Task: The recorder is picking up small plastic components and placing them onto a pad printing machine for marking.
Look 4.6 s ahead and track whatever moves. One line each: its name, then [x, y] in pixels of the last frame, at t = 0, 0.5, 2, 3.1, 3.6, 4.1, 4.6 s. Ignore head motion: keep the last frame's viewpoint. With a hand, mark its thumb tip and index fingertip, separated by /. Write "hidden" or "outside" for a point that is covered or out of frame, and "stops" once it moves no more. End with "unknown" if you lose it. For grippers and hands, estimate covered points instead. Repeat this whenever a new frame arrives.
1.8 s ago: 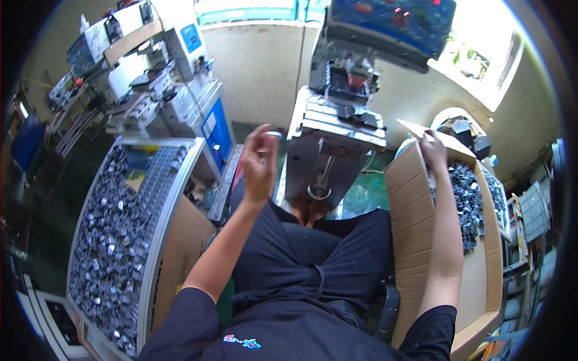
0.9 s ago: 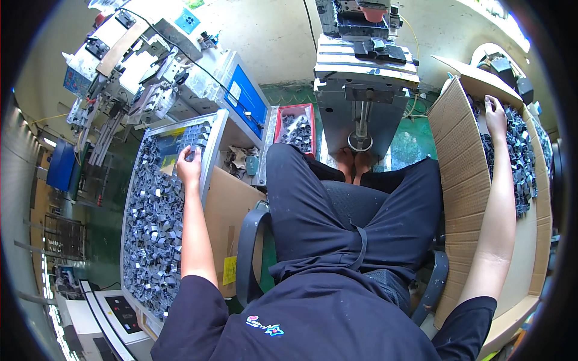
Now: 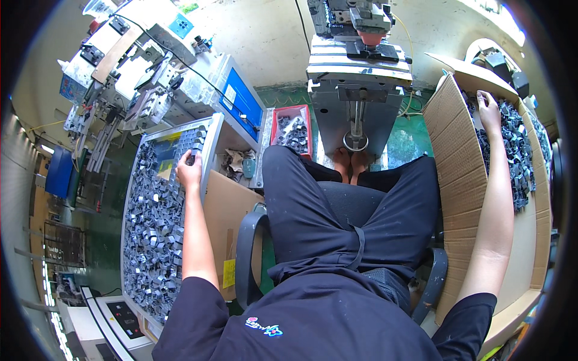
small grey plastic clip: [360, 48] [360, 48] [366, 44] [353, 30] [342, 31] [191, 141] [184, 164]
small grey plastic clip: hidden [475, 110] [468, 68] [363, 47] stops
left hand: [198, 153]/[191, 150] [185, 135]/[186, 131] [373, 38]/[358, 32] [355, 27]/[343, 26] [343, 28]/[330, 27] [191, 139]/[189, 135] [191, 160]/[183, 160]
right hand: [478, 92]/[478, 90] [473, 113]/[476, 109] [474, 66]/[473, 64] [414, 22]/[410, 27] [486, 116]/[497, 108] [477, 104]/[484, 102] [482, 106]/[484, 106]

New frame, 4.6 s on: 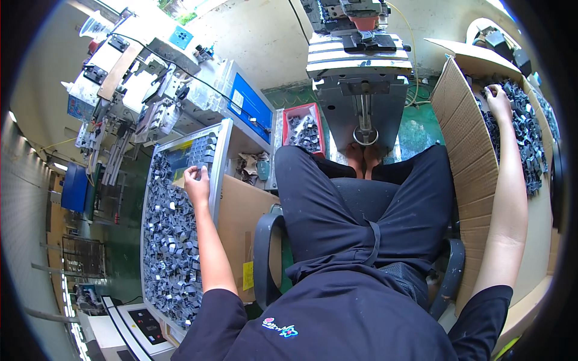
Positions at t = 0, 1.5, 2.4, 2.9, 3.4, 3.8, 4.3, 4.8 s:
small grey plastic clip: [360, 41] [360, 41] [362, 39] [330, 25] [334, 24] [302, 26] [194, 164] [198, 181]
small grey plastic clip: [488, 89] [486, 92] [483, 65] [376, 33] [361, 38] stops
left hand: [204, 167]/[196, 168] [206, 168]/[197, 167] [372, 44]/[359, 30] [341, 17]/[334, 23] [341, 17]/[334, 24] [305, 17]/[297, 23] [194, 162]/[192, 161] [204, 176]/[196, 175]
right hand: [487, 87]/[490, 87] [486, 93]/[487, 87] [483, 67]/[485, 63] [387, 37]/[383, 28] [368, 35]/[372, 31] [420, 48]/[421, 46] [489, 93]/[491, 93] [488, 97]/[490, 96]

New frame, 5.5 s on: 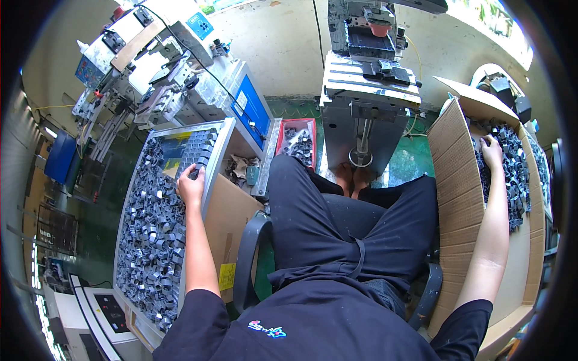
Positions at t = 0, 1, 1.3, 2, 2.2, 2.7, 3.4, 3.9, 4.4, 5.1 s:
small grey plastic clip: [377, 68] [377, 68] [377, 68] [377, 68] [377, 68] [377, 68] [377, 68] [375, 64] [364, 54] [362, 53]
small grey plastic clip: hidden hidden hidden [484, 129] [486, 128] [481, 128] [480, 130] [462, 86] [378, 64] [378, 68]
left hand: [203, 168]/[194, 165] [210, 146]/[207, 141] [316, 93]/[317, 86] [370, 57]/[370, 57] [367, 56]/[368, 55] [358, 39]/[354, 70] [370, 49]/[365, 64] [388, 67]/[375, 57] [374, 48]/[363, 52] [372, 46]/[361, 51]
right hand: [481, 138]/[483, 138] [487, 143]/[492, 140] [489, 145]/[490, 138] [482, 125]/[489, 132] [484, 125]/[488, 125] [479, 125]/[484, 128] [478, 127]/[483, 129] [459, 91]/[461, 87] [385, 69]/[389, 62] [381, 69]/[391, 67]

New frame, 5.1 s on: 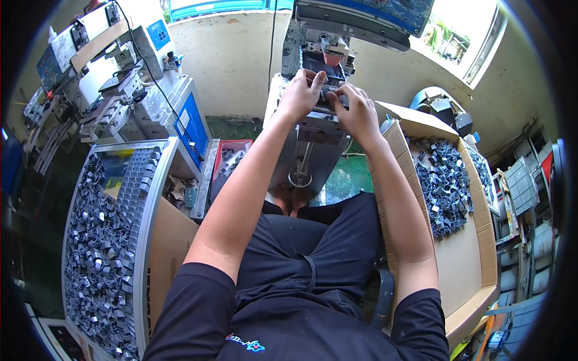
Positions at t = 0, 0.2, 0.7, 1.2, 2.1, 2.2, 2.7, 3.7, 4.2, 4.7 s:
small grey plastic clip: [313, 79] [311, 77] [319, 79] [314, 73] [175, 139] [144, 161] [134, 203] hidden hidden hidden
small grey plastic clip: hidden hidden hidden hidden [453, 159] [452, 154] [451, 159] [450, 134] [418, 121] [393, 94]
left hand: [325, 74]/[313, 78] [320, 72]/[308, 76] [325, 74]/[315, 78] [314, 71]/[310, 83] [179, 141]/[173, 139] [146, 162]/[141, 159] [141, 197]/[134, 195] [149, 163]/[153, 163] [315, 89]/[312, 82] [343, 101]/[330, 88]
right hand: [330, 96]/[339, 95] [324, 94]/[334, 92] [440, 132]/[446, 135] [451, 164]/[455, 169] [449, 156]/[450, 154] [449, 152]/[449, 150] [447, 157]/[451, 154] [450, 131]/[453, 127] [416, 123]/[419, 115] [400, 96]/[397, 92]

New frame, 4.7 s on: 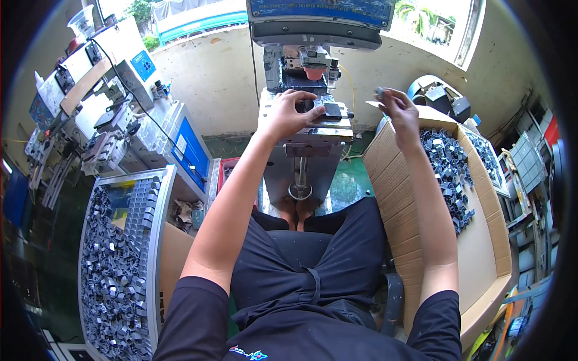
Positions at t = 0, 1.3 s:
small grey plastic clip: [379, 93] [343, 117]
right hand: [386, 94]/[383, 90] [352, 125]/[348, 117]

